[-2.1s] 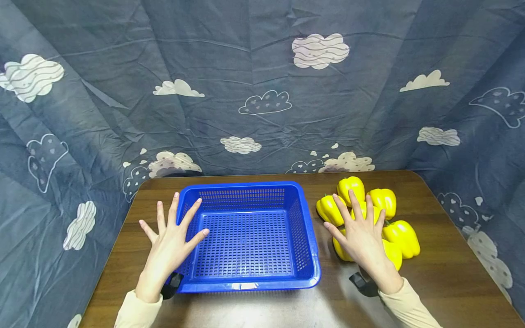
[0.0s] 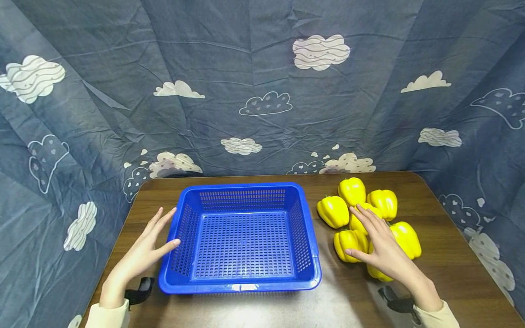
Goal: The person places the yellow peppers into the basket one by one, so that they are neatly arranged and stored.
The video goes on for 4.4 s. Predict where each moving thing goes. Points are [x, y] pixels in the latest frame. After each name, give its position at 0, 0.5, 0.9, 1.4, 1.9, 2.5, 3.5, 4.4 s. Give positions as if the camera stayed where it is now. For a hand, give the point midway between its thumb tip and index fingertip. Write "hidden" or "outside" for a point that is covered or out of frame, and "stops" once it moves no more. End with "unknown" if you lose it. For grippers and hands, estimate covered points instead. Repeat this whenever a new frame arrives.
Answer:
yellow bell pepper: [350, 246] [350, 246] [350, 246] [350, 246] [349, 245] [347, 241] [332, 225] [315, 219]
right hand: [354, 228] [356, 240] [355, 243] [355, 244] [355, 244] [354, 240] [342, 225] [327, 219]

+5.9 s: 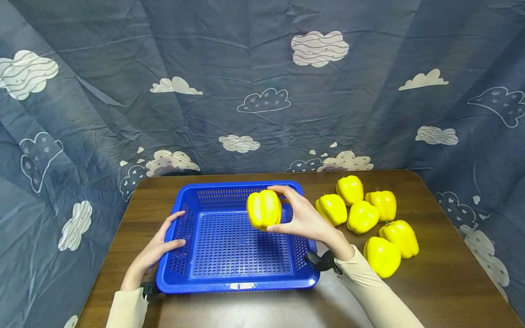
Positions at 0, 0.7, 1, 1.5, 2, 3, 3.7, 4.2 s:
yellow bell pepper: [264, 210] [239, 207] [229, 207] [218, 207] [210, 208] [203, 212] [204, 215] [203, 217]
right hand: [276, 207] [251, 205] [241, 205] [230, 205] [222, 205] [215, 209] [214, 212] [214, 215]

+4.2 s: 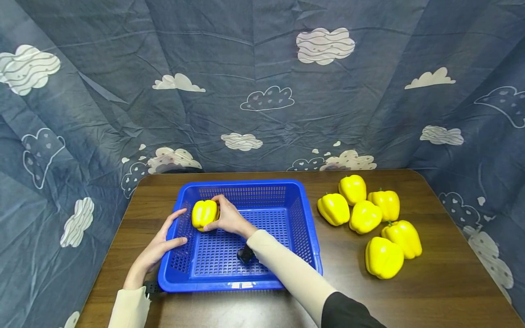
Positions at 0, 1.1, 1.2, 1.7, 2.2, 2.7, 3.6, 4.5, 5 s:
right hand: [215, 214] [216, 213] [217, 212] [219, 208] [222, 196] [241, 186] [290, 193] [352, 213] [380, 224]

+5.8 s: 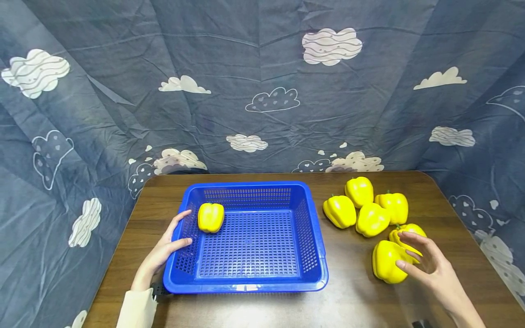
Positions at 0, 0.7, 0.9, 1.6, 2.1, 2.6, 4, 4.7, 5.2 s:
yellow bell pepper: [391, 261] [391, 261] [391, 261] [388, 262] [387, 262] [383, 255] [324, 218] [296, 214] [275, 208]
right hand: [407, 247] [409, 259] [408, 259] [400, 259] [400, 261] [397, 251] [339, 215] [308, 210] [287, 204]

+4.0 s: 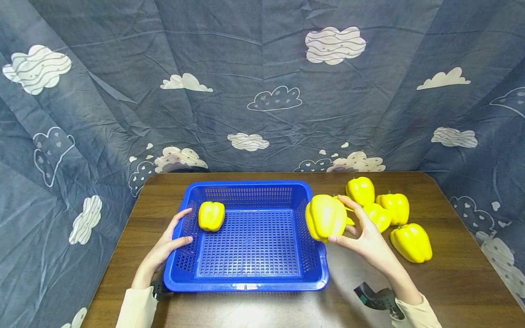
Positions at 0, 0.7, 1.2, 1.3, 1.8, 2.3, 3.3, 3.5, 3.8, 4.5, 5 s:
yellow bell pepper: [326, 218] [297, 213] [276, 207] [272, 207] [256, 203] [242, 204] [237, 214] [237, 217] stops
right hand: [340, 215] [309, 210] [289, 204] [284, 203] [266, 200] [253, 201] [246, 211] stops

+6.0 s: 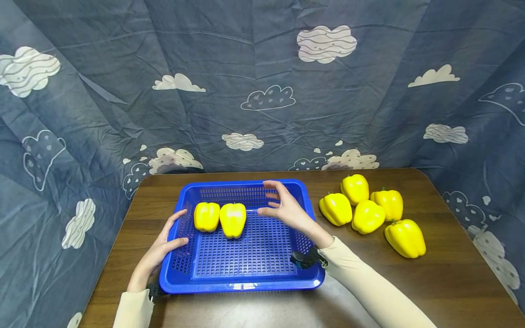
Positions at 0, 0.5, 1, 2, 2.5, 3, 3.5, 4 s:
right hand: [269, 196] [295, 197] [326, 200] [397, 217] [420, 225] [426, 233] [421, 236] [416, 234]

